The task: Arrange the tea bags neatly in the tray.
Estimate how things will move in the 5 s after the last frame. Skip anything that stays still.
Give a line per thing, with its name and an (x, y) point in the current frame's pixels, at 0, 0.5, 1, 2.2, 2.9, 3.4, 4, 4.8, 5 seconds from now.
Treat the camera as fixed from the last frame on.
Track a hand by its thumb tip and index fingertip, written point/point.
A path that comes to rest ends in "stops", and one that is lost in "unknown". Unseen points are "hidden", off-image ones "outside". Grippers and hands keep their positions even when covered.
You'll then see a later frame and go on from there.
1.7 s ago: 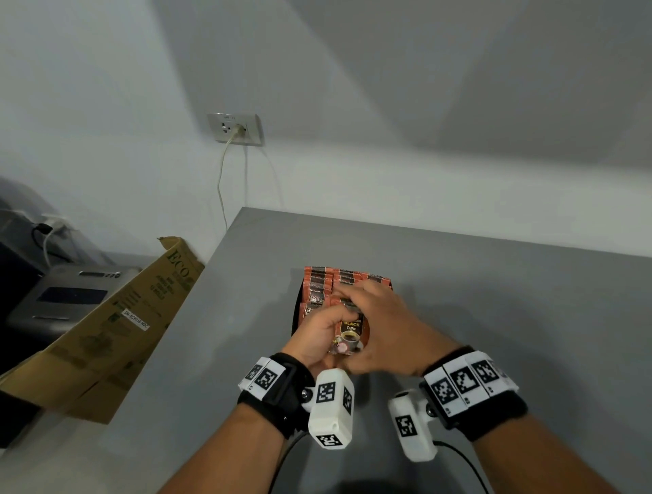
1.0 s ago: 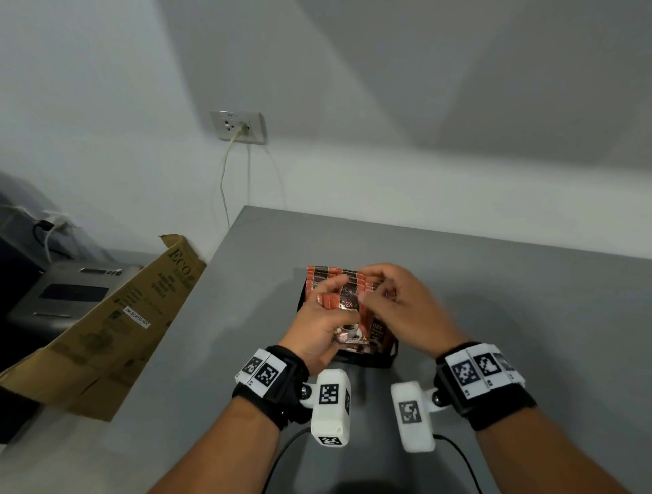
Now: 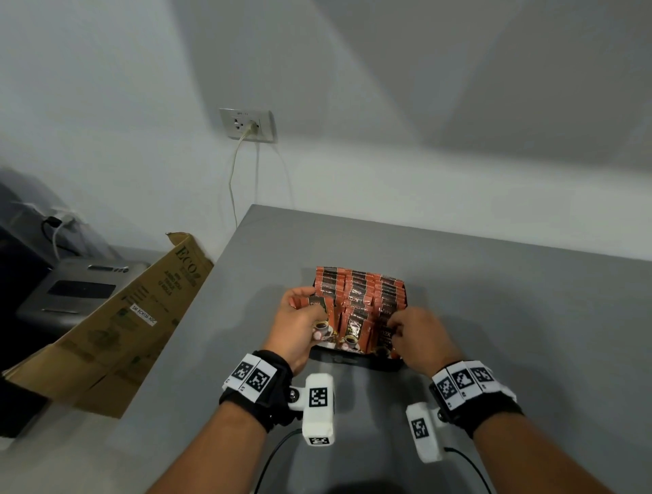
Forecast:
bunch of orange tea sachets: (323, 318) (328, 314) (311, 319) (309, 310) (338, 310) hidden hidden hidden hidden
single orange tea sachet: hidden (357, 316) (350, 330) hidden hidden hidden hidden hidden hidden
left hand: (323, 321)/(317, 295) (340, 310)/(330, 292) (320, 328)/(310, 300) (327, 321)/(314, 297) (334, 301)/(338, 291) (351, 319)/(358, 320) (373, 379)/(371, 307) (371, 370)/(368, 301) (369, 378)/(364, 307)
right hand: (398, 333)/(387, 327) (366, 302)/(361, 299) (359, 321)/(346, 323) (330, 300)/(318, 288) (395, 337)/(384, 333) (387, 347)/(382, 334) (367, 345)/(372, 307) (356, 352)/(375, 306) (353, 357)/(372, 311)

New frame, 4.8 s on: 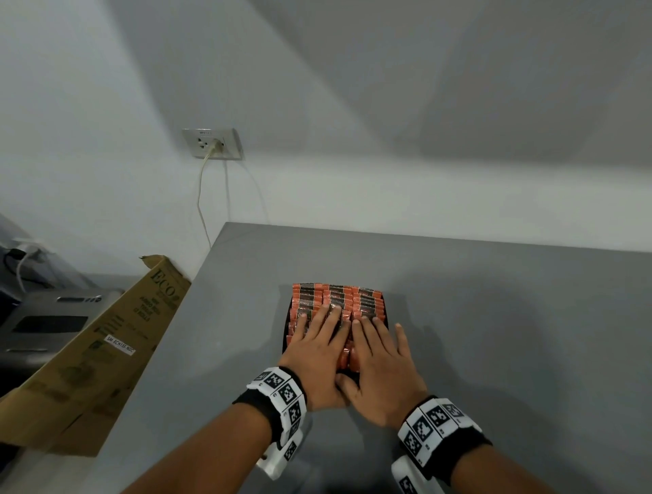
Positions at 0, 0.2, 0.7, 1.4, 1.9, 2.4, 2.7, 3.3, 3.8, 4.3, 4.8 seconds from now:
left hand: (354, 390)/(347, 317) (353, 397)/(344, 323) (342, 344)/(343, 301) (337, 330)/(325, 292) (333, 321)/(322, 288) (322, 332)/(320, 301) (322, 346)/(315, 310) (327, 357)/(317, 315) (327, 359)/(332, 346) (337, 359)/(333, 339) (339, 361)/(326, 343)
right hand: (338, 372)/(355, 322) (334, 378)/(352, 326) (351, 337)/(359, 299) (343, 330)/(357, 296) (341, 321)/(356, 289) (330, 337)/(335, 304) (326, 358)/(334, 320) (347, 359)/(357, 320) (371, 357)/(364, 348) (364, 363)/(362, 333) (371, 353)/(359, 336)

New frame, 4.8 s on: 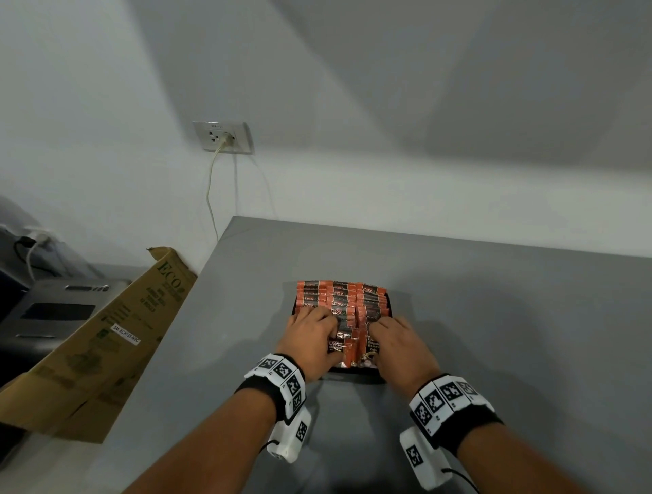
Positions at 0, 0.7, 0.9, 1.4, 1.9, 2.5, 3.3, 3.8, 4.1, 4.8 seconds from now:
left hand: (343, 357)/(331, 338) (321, 347)/(327, 317) (315, 350)/(318, 319) (320, 343)/(321, 311) (327, 334)/(323, 302) (332, 315)/(330, 284) (292, 331)/(296, 316) (307, 329)/(315, 312) (319, 335)/(320, 316) (315, 332)/(313, 319)
right hand: (376, 350)/(364, 332) (362, 358)/(360, 334) (340, 360)/(342, 327) (330, 365)/(338, 325) (340, 342)/(355, 307) (345, 319)/(361, 288) (394, 336)/(389, 331) (393, 322)/(388, 316) (384, 338)/(380, 332) (342, 354)/(346, 359)

